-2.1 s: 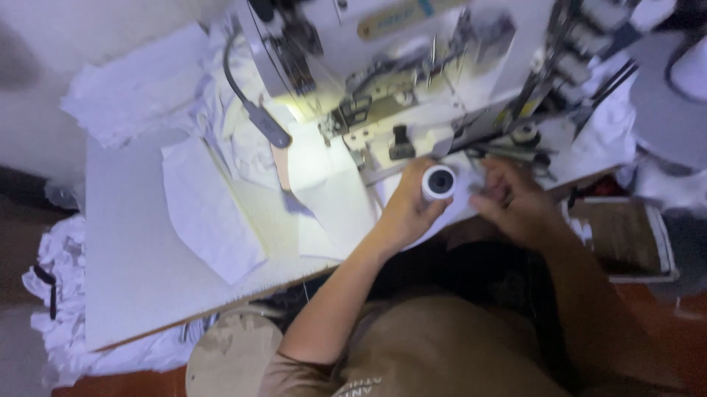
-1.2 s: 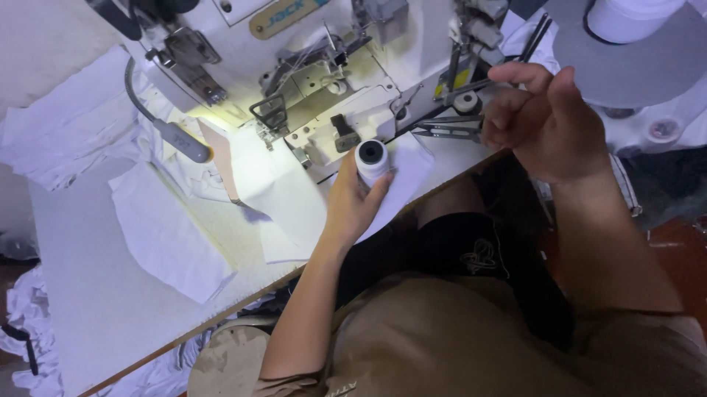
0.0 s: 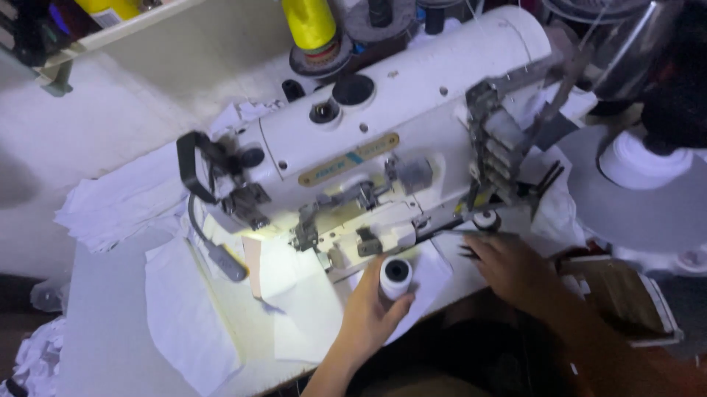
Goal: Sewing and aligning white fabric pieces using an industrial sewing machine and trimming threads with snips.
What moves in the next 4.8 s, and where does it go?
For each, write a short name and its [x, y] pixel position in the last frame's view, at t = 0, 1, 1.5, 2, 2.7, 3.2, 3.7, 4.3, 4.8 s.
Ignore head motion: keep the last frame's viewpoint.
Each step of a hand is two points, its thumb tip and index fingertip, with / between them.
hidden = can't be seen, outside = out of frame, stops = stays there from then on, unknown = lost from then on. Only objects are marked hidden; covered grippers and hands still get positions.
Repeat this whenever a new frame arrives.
metal thread snips: [472, 253] outside outside outside hidden hidden hidden hidden hidden
left hand: [410, 298]/[393, 261] [387, 297]/[368, 260] [356, 342]/[331, 320] [355, 344]/[334, 325] [288, 210]/[284, 178] [365, 281]/[350, 248] [389, 281]/[371, 273] [349, 301]/[346, 285] [386, 273]/[372, 250]
right hand: [482, 264]/[473, 240] outside outside outside outside [431, 30]/[436, 25] [444, 57]/[443, 60] [467, 64]/[461, 65] [585, 145]/[595, 157]

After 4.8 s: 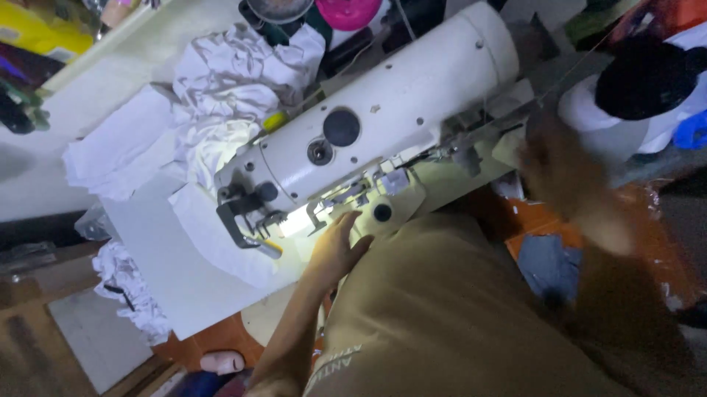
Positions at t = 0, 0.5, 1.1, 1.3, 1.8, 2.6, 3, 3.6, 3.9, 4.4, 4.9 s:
white thread spool: [382, 213] [389, 226] [226, 245] [321, 269] [611, 181] outside outside outside stops
left hand: [370, 239]/[359, 216] [407, 247]/[395, 214] [269, 285]/[234, 239] [346, 313]/[328, 246] [558, 282]/[580, 240] outside/[278, 2] outside outside outside outside outside
right hand: [516, 152]/[524, 152] [415, 237]/[407, 192] [416, 328]/[394, 328] outside [598, 194]/[629, 155] outside outside outside outside outside outside

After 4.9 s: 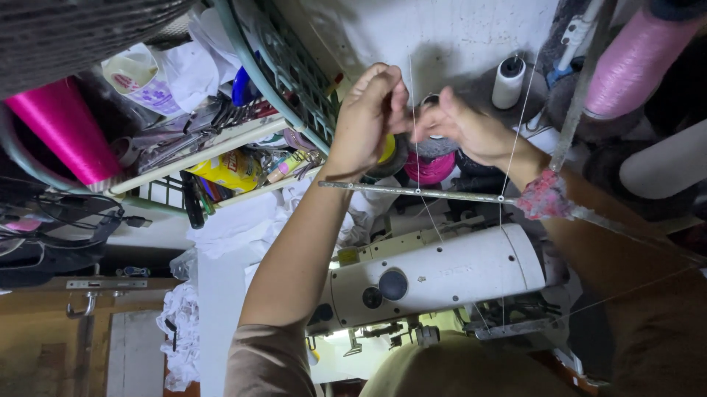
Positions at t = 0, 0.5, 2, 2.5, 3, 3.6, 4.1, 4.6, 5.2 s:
left hand: [395, 72]/[400, 92] [373, 70]/[424, 68] [422, 89]/[427, 79] [410, 83]/[416, 85] [404, 87]/[416, 87] [452, 14]/[453, 30] [444, 8]/[444, 24] [441, 19]/[438, 25] [437, 12]/[416, 34]
right hand: [453, 89]/[412, 131] [424, 127]/[411, 100] [428, 96]/[428, 111] [449, 98]/[418, 102] [440, 115]/[432, 115] [458, 37]/[450, 43] outside/[450, 43] [443, 15]/[446, 25] [455, 25]/[455, 28]

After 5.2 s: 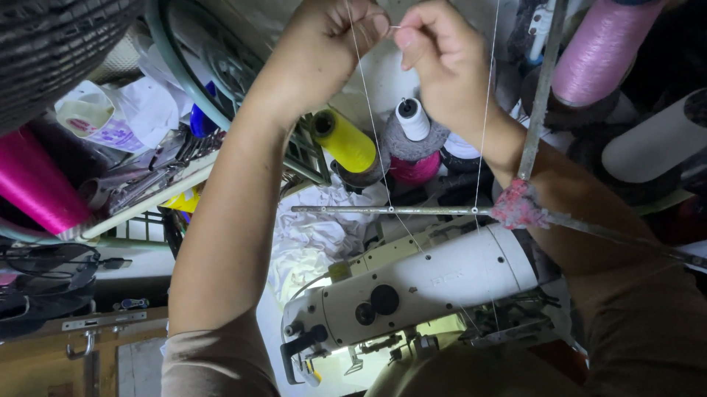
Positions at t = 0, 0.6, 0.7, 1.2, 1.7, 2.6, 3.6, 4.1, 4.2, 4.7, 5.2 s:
metal thread snips: hidden hidden hidden hidden hidden [602, 363] [445, 69] [467, 233] [470, 255] [480, 333] [492, 333]
left hand: [384, 20]/[365, 46] [353, 37]/[349, 53] [356, 60]/[367, 50] [389, 65]/[386, 77] [423, 147]/[412, 153] [387, 69]/[386, 78] [400, 73]/[400, 84] unknown
right hand: [404, 32]/[404, 35] [474, 55]/[475, 57] [471, 59]/[470, 62] [462, 65]/[465, 85] [549, 346]/[546, 337] [607, 323]/[600, 325] [447, 80]/[443, 88] unknown

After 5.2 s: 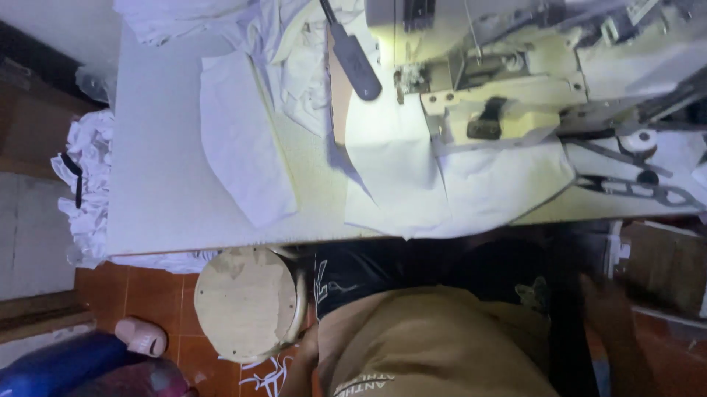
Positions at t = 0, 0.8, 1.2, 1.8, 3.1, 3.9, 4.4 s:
white fabric piece: [389, 154] [389, 154] [389, 154] [397, 148] [385, 179] [381, 155] [381, 128]
left hand: [311, 276]/[313, 280] [315, 274]/[311, 265] [396, 284]/[396, 273] [426, 233]/[423, 235] [404, 284]/[408, 269] [379, 273]/[384, 270] [353, 280]/[341, 280]
right hand: [586, 291]/[581, 275] [562, 271]/[565, 261] [469, 197]/[470, 197] [473, 188]/[466, 202] [421, 273]/[419, 286] [400, 263]/[389, 269] [410, 130]/[400, 97]

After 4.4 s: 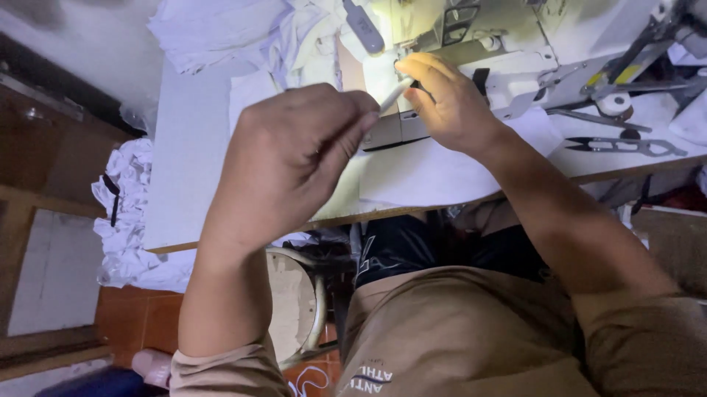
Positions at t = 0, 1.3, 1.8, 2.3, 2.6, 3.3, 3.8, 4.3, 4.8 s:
white fabric piece: [387, 88] [402, 116] [395, 98] [392, 89] [387, 85] [380, 67] [375, 54] [371, 40] hidden
left hand: [374, 115]/[365, 130] [371, 64]/[363, 53] [376, 67]/[376, 54] [396, 105]/[391, 104] [394, 103]/[387, 99] [376, 66]/[385, 60] [387, 23]/outside [363, 47]/[368, 52] [402, 59]/[397, 78]
right hand: [410, 89]/[400, 65] [409, 142]/[396, 142] [405, 101]/[392, 101] [416, 117]/[412, 115] [415, 117]/[416, 122] [407, 95]/[412, 87] [430, 160]/[431, 150] stops

